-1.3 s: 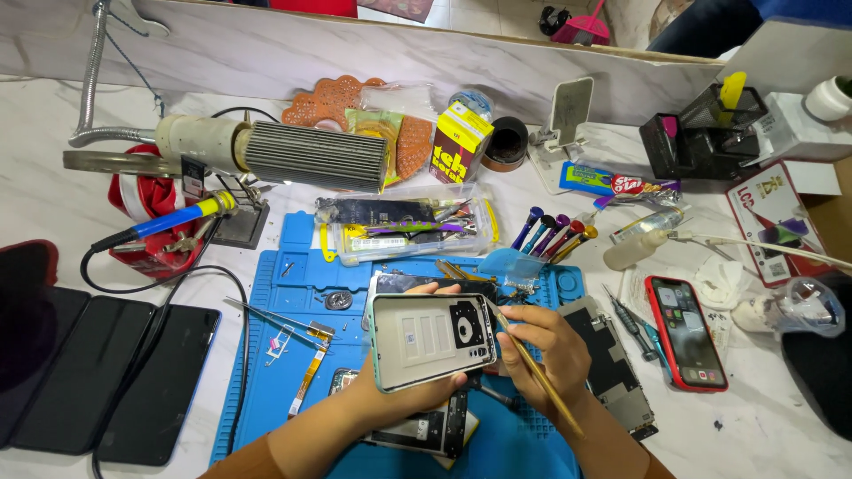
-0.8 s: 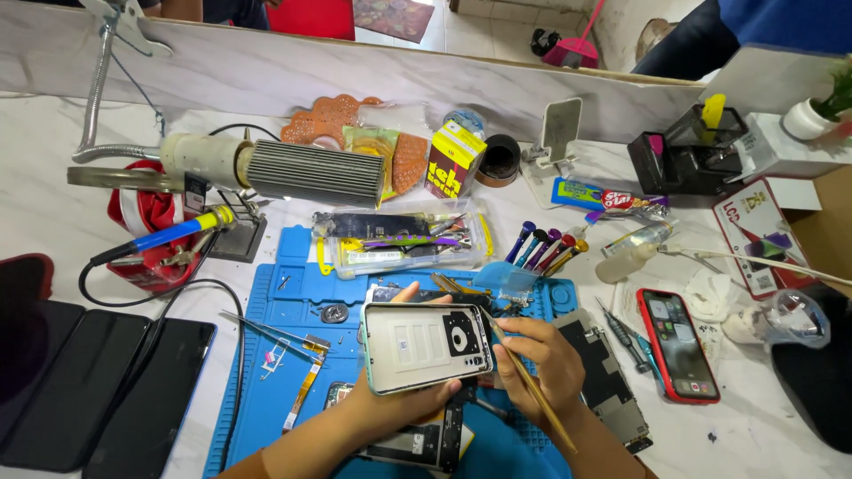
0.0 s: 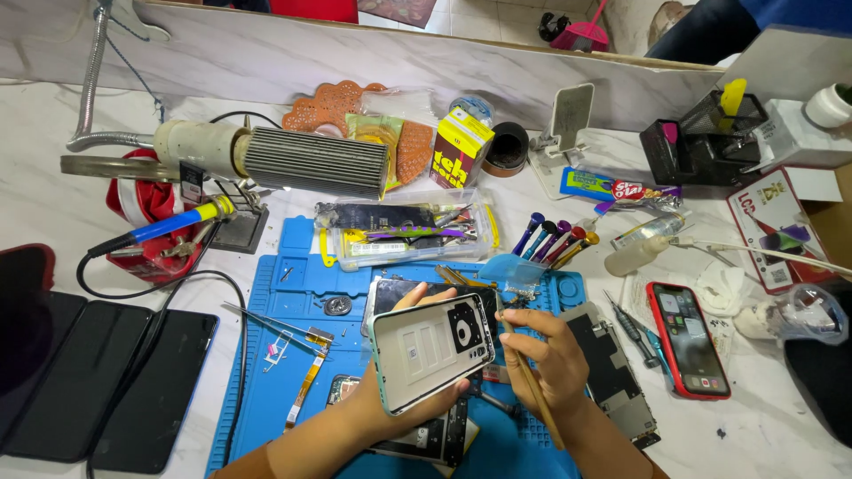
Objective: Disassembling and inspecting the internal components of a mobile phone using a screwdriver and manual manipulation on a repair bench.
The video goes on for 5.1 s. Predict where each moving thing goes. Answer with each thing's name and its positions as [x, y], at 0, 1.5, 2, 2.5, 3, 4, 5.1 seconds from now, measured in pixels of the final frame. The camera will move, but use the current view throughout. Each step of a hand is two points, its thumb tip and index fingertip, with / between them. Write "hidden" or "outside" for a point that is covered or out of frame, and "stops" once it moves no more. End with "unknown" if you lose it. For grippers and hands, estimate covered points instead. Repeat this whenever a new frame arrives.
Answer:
mint-edged phone back cover: [433, 351] [426, 360] [423, 361] [422, 361] [419, 361] [421, 359] [412, 348]
left hand: [461, 387]/[426, 286] [455, 393]/[426, 305] [454, 394]/[424, 305] [455, 398]/[425, 306] [452, 396]/[412, 299] [456, 393]/[420, 306] [447, 381]/[405, 300]

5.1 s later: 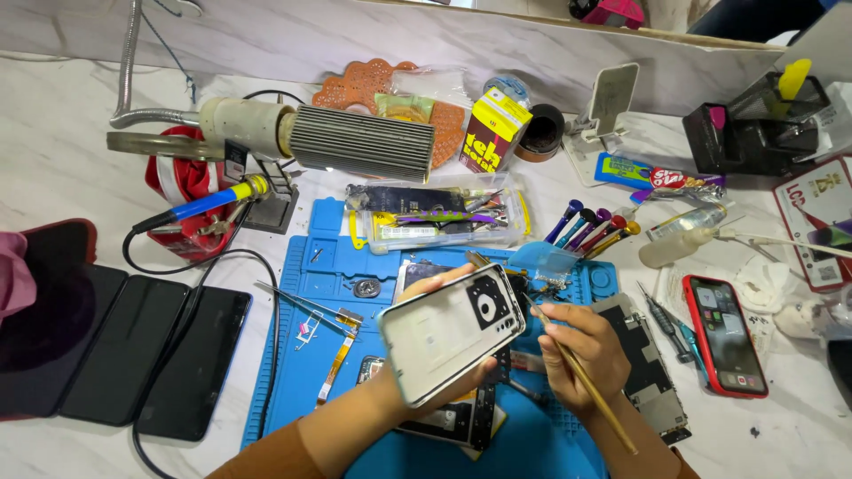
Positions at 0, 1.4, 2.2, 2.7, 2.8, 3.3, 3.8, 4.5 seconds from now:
mint-edged phone back cover: [451, 334] [466, 384] [444, 361] [447, 385] [451, 383] [448, 382] [450, 383] [449, 316]
gold-handled craft knife: [586, 381] [549, 354] [556, 360] hidden hidden hidden hidden [620, 359]
left hand: [486, 368]/[445, 285] [481, 448]/[469, 327] [466, 375]/[454, 335] [471, 413]/[450, 360] [470, 408]/[454, 357] [470, 405]/[448, 357] [471, 404]/[450, 355] [478, 362]/[472, 282]
right hand: [545, 341]/[548, 334] [524, 330]/[528, 322] [528, 322]/[529, 311] [500, 342]/[501, 338] [500, 343]/[499, 342] [510, 330]/[504, 328] [508, 331]/[506, 327] [583, 336]/[572, 318]

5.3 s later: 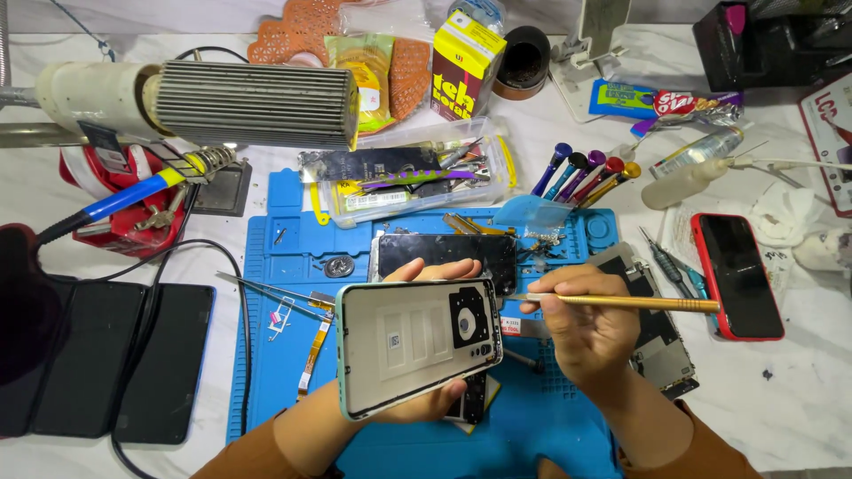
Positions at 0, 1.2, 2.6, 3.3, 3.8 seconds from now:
mint-edged phone back cover: [419, 345] [432, 378] [427, 378] [455, 381] [454, 380]
gold-handled craft knife: [615, 302] [585, 332] [615, 365] [604, 328] [602, 329]
left hand: [455, 385]/[423, 262] [475, 398]/[435, 301] [469, 381]/[425, 355] [455, 398]/[469, 318] [453, 400]/[465, 338]
right hand: [550, 297]/[562, 293] [512, 324]/[527, 321] [538, 340]/[547, 338] [537, 326]/[544, 326] [533, 325]/[548, 325]

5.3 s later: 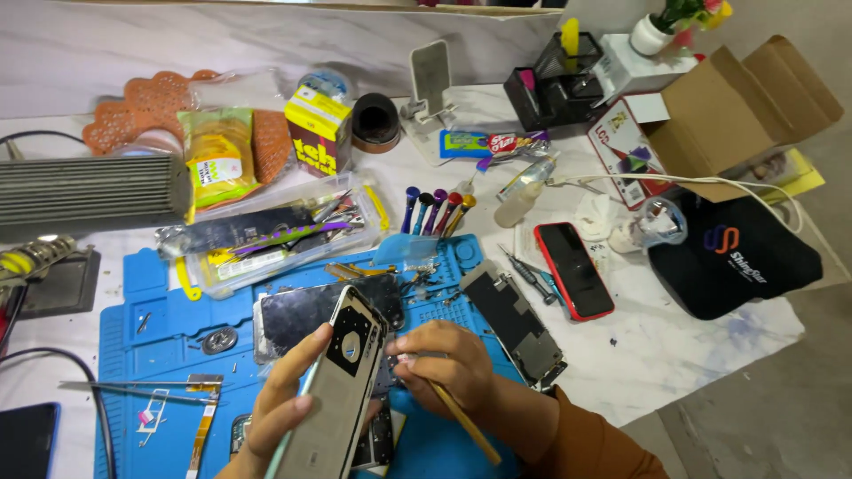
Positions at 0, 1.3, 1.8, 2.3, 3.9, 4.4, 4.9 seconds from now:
mint-edged phone back cover: [330, 399] hidden hidden [351, 362] hidden [270, 339] [275, 348]
gold-handled craft knife: [450, 404] [432, 380] [427, 380] [434, 355] [431, 405] stops
right hand: [400, 369]/[408, 369] [393, 350]/[384, 353] [379, 349]/[380, 355] [411, 344]/[399, 339] [407, 386]/[404, 359] [412, 382]/[403, 358] [404, 381]/[401, 362]

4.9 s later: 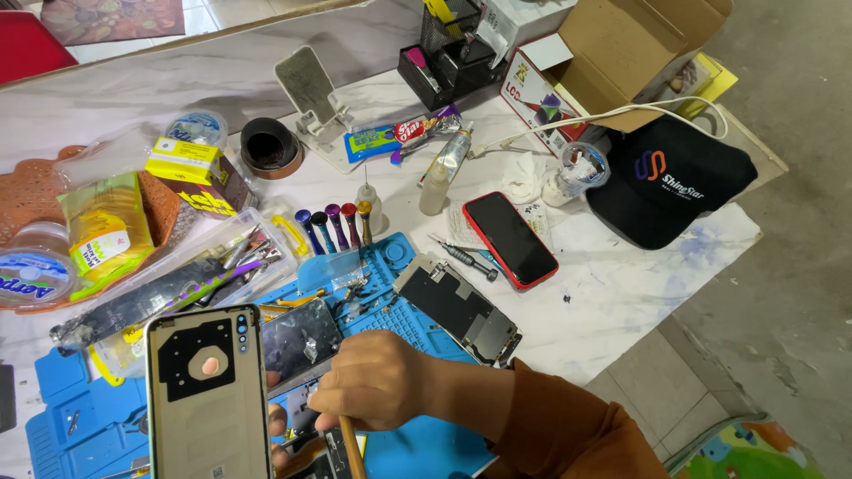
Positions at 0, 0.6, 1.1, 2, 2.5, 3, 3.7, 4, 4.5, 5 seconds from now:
mint-edged phone back cover: [210, 412] [224, 413] [239, 414] [249, 437] [234, 429] [231, 430] [237, 433] [235, 437] [239, 438] [245, 436]
gold-handled craft knife: [349, 436] [345, 435] [361, 314] [403, 403] [384, 407] [379, 402] [383, 405] [381, 406] [339, 399] [335, 394]
right hand: [314, 424]/[313, 403] [311, 420]/[312, 401] [338, 333]/[335, 331] [354, 385]/[351, 379] [340, 398]/[333, 392] [339, 394]/[330, 389] [338, 394]/[329, 390] [348, 373]/[331, 386] [320, 404]/[323, 394] [315, 407]/[327, 394]

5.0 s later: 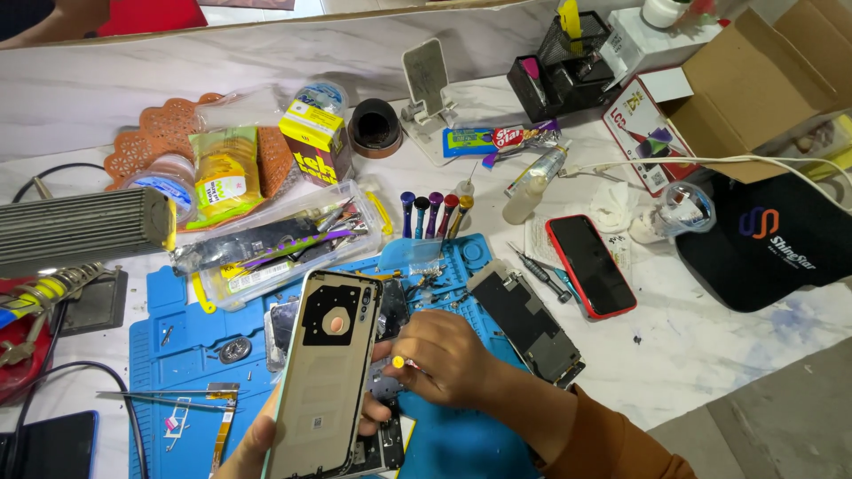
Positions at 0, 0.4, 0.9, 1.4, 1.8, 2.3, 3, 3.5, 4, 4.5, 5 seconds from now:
gold-handled craft knife: [403, 362] [405, 362] [405, 363] [404, 362] [404, 363] [403, 363] [404, 363] [407, 365] [444, 383] [433, 374] [432, 372]
left hand: [271, 411]/[367, 356] [272, 409]/[364, 356] [268, 413]/[370, 352] [269, 411]/[372, 350] [271, 414]/[371, 351] [270, 418]/[369, 347] [272, 418]/[373, 348] [275, 420]/[364, 348] [278, 430]/[364, 336] [279, 437]/[371, 346] [282, 431]/[367, 345]
right hand: [385, 368]/[395, 360] [386, 369]/[395, 362] [386, 372]/[395, 362] [388, 371]/[394, 362] [385, 373]/[396, 361] [386, 370]/[398, 362] [387, 374]/[395, 364] [386, 374]/[397, 363] [409, 343]/[397, 340] [403, 338]/[387, 332] [396, 340]/[386, 334]

